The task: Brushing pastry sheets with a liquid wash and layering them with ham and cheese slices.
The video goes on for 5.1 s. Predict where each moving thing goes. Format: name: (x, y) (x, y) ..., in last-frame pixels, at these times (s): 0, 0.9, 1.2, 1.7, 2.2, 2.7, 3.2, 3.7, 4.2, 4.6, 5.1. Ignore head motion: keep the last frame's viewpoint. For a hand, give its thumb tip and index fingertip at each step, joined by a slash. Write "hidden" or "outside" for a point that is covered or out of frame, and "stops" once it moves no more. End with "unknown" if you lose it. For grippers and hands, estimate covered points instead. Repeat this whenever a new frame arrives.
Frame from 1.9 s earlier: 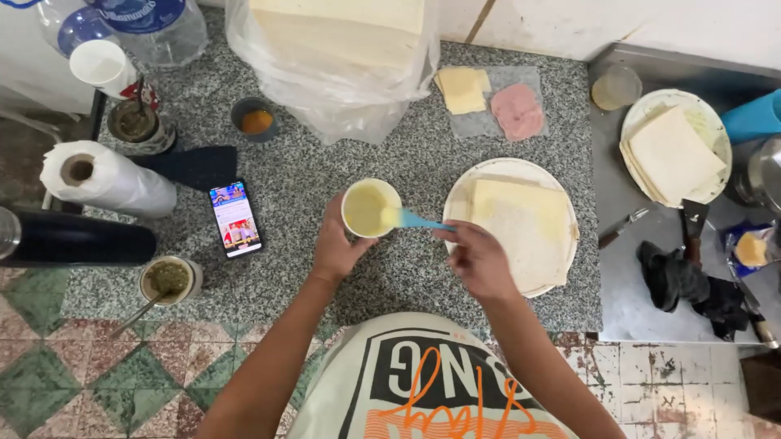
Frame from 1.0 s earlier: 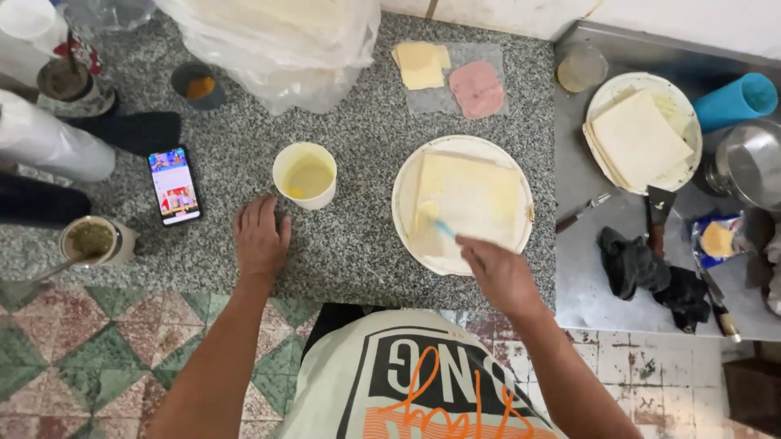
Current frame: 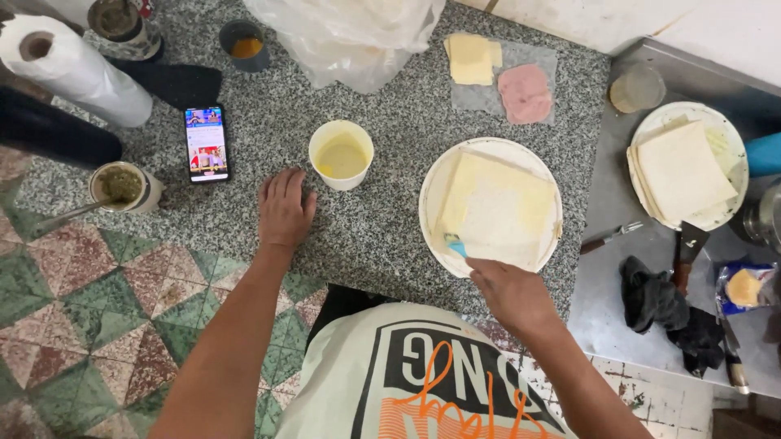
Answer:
blue pastry brush: (466, 256) (482, 246) (487, 193) (486, 204) (461, 264) (467, 268) (492, 250) (480, 226) (485, 224) (457, 218) (451, 212)
left hand: (314, 194)/(302, 173) (313, 194)/(302, 173) (313, 194)/(302, 173) (313, 193)/(302, 174) (312, 194)/(301, 174) (313, 194)/(301, 175) (313, 194)/(302, 175) (312, 194)/(302, 174) (312, 194)/(302, 174) (315, 192)/(302, 170) (349, 193)/(303, 126)
right hand: (474, 273)/(468, 257) (492, 254)/(484, 247) (491, 213)/(485, 202) (495, 228)/(488, 209) (472, 288)/(460, 270) (482, 280)/(469, 271) (510, 250)/(499, 246) (492, 248)/(482, 231) (498, 223)/(488, 221) (466, 223)/(461, 218) (467, 221)/(454, 209)

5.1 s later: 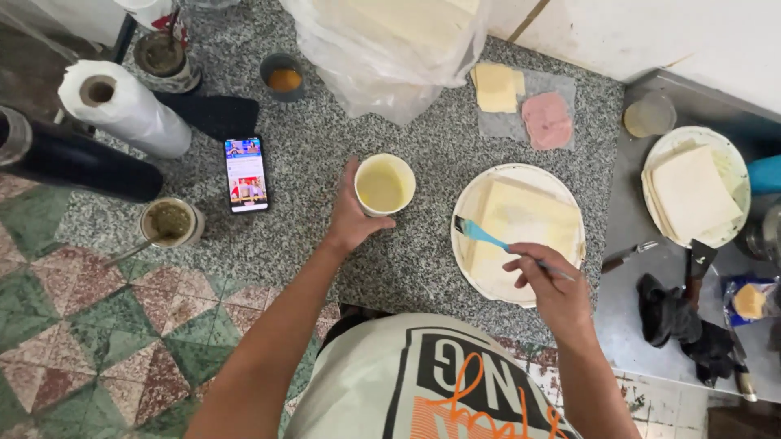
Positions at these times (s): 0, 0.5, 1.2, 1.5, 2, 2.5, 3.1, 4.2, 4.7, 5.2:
white plastic tub of yellow wash: (384, 185) (401, 208) (397, 217) (398, 223) (407, 219) (374, 188) stops
blue pastry brush: (506, 248) (403, 213) (396, 208) (398, 215) (429, 231) (544, 291) (536, 289) (527, 282) (556, 289) (526, 280)
left hand: (397, 224)/(350, 159) (397, 241)/(390, 185) (380, 191)/(392, 181) (382, 201)/(391, 187) (385, 201)/(393, 184) (344, 175)/(351, 167) (343, 217)/(344, 210) (479, 271)/(478, 230) (482, 274)/(479, 232) (473, 268)/(475, 238)
right hand: (523, 256)/(510, 245) (406, 217)/(396, 215) (401, 220)/(388, 213) (407, 225)/(392, 218) (443, 235)/(437, 226) (569, 301)/(560, 303) (559, 298)/(553, 298) (552, 288)/(545, 289) (580, 296)/(570, 296) (552, 287)/(547, 287)

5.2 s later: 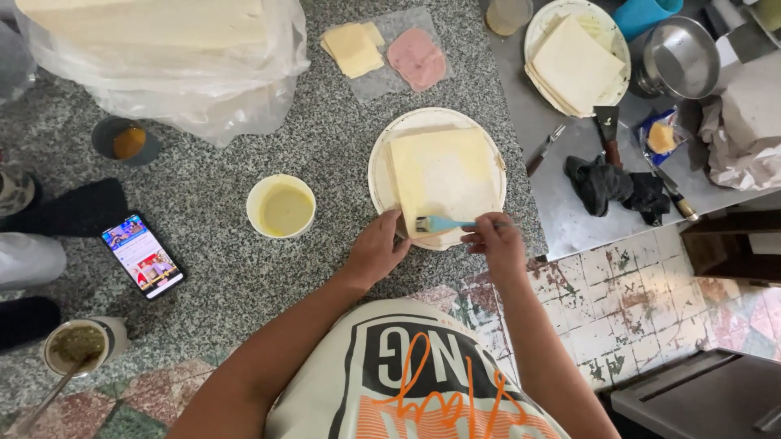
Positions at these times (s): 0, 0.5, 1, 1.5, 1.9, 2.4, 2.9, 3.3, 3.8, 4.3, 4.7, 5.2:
white plastic tub of yellow wash: (281, 206) (281, 206) (281, 206) (281, 206) (281, 206) (281, 206) (312, 209) (311, 216) (315, 228) (305, 245) (300, 247) (293, 242)
blue pastry brush: (459, 224) (466, 219) (474, 225) (484, 243) (511, 230) (465, 240) (334, 197) (321, 205) (329, 226) (321, 235) (306, 236) (308, 248)
left hand: (409, 236)/(399, 208) (411, 238)/(399, 212) (408, 238)/(398, 213) (409, 240)/(396, 215) (407, 241)/(396, 214) (293, 253)/(225, 220) (316, 235)/(282, 190) (275, 211)/(280, 190) (281, 235)/(290, 209) (268, 254)/(263, 214) (247, 241)/(292, 221) (235, 224)/(276, 204)
right hand: (484, 220)/(480, 221) (489, 216)/(486, 217) (496, 234)/(489, 232) (509, 254)/(503, 251) (530, 232)/(527, 233) (491, 246)/(481, 242) (342, 202)/(335, 192) (329, 211)/(318, 203) (341, 230)/(331, 221) (331, 235)/(319, 225) (318, 244)/(304, 233) (331, 252)/(306, 260)

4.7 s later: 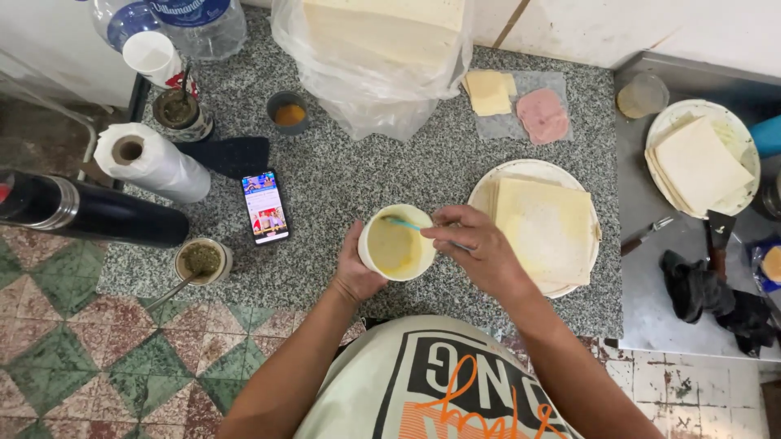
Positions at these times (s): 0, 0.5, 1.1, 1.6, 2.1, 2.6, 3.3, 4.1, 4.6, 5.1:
white plastic tub of yellow wash: (397, 243) (398, 236) (397, 242) (409, 238) (412, 225) (390, 244) (402, 249) (404, 246) stops
blue pastry brush: (425, 232) (418, 243) (412, 235) (439, 235) (481, 246) (616, 289) (611, 289) (586, 298) (595, 305) (633, 306)
left hand: (356, 222)/(397, 218) (359, 204)/(395, 199) (360, 209)/(391, 190) (372, 203)/(402, 184) (373, 200)/(403, 184) (353, 225)/(372, 223) (365, 227)/(388, 228) (369, 225)/(390, 224) stops
right hand: (432, 242)/(424, 228) (436, 253)/(413, 253) (418, 229)/(410, 227) (442, 239)/(432, 235) (509, 253)/(499, 248) (645, 298)/(645, 302) (630, 295)/(627, 295) (588, 319)/(586, 309) (614, 320)/(606, 315) (656, 314)/(651, 311)

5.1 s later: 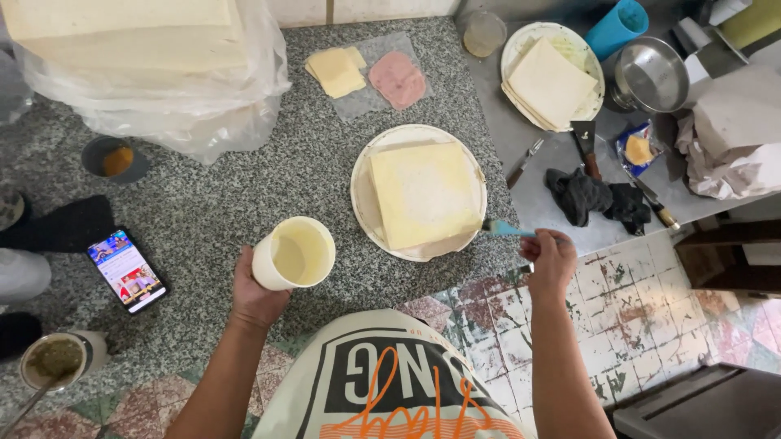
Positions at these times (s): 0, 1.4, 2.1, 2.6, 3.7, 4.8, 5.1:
white plastic tub of yellow wash: (295, 254) (305, 253) (307, 257) (302, 254) (310, 253) (343, 279) (367, 296)
blue pastry brush: (522, 233) (455, 229) (294, 261) (302, 257) (327, 252) (490, 210) (509, 227)
left hand: (245, 244)/(272, 236) (256, 234)/(287, 222) (267, 220)/(311, 209) (257, 216)/(298, 202) (267, 216)/(303, 201) (293, 268)/(327, 252) (318, 292)/(351, 269)
right hand: (542, 233)/(537, 232) (471, 231)/(470, 227) (306, 260)/(275, 267) (307, 250)/(296, 254) (328, 250)/(320, 249) (497, 224)/(488, 210) (512, 232)/(500, 222)

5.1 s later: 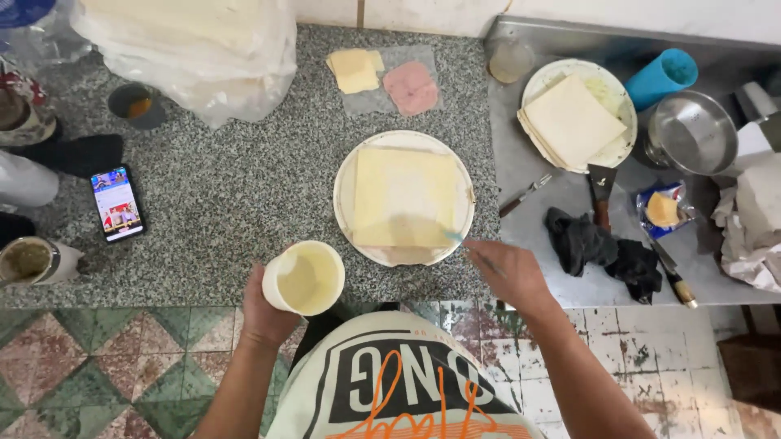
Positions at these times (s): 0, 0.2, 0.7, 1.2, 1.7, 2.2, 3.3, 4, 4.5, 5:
white plastic tub of yellow wash: (304, 278) (305, 281) (306, 282) (306, 283) (305, 282) (311, 275) (323, 271) (311, 258) (271, 242) (247, 208)
blue pastry brush: (470, 248) (463, 224) (471, 228) (475, 226) (457, 233) (483, 211) (490, 241) (459, 250) (434, 257) (399, 236)
left hand: (252, 258)/(296, 248) (250, 263)/(294, 252) (253, 269)/(295, 253) (253, 271)/(292, 251) (256, 270)/(291, 247) (257, 261)/(296, 244) (274, 252)/(309, 234) (263, 251)/(302, 242) (230, 245)/(253, 234) (217, 222)/(216, 204)
right hand: (471, 252)/(463, 241) (467, 240)/(459, 222) (473, 251)/(465, 231) (477, 223)/(476, 228) (461, 249)/(455, 237) (494, 207)/(498, 210) (497, 248)/(491, 238) (467, 251)/(461, 246) (444, 265)/(439, 258) (409, 245)/(404, 238)

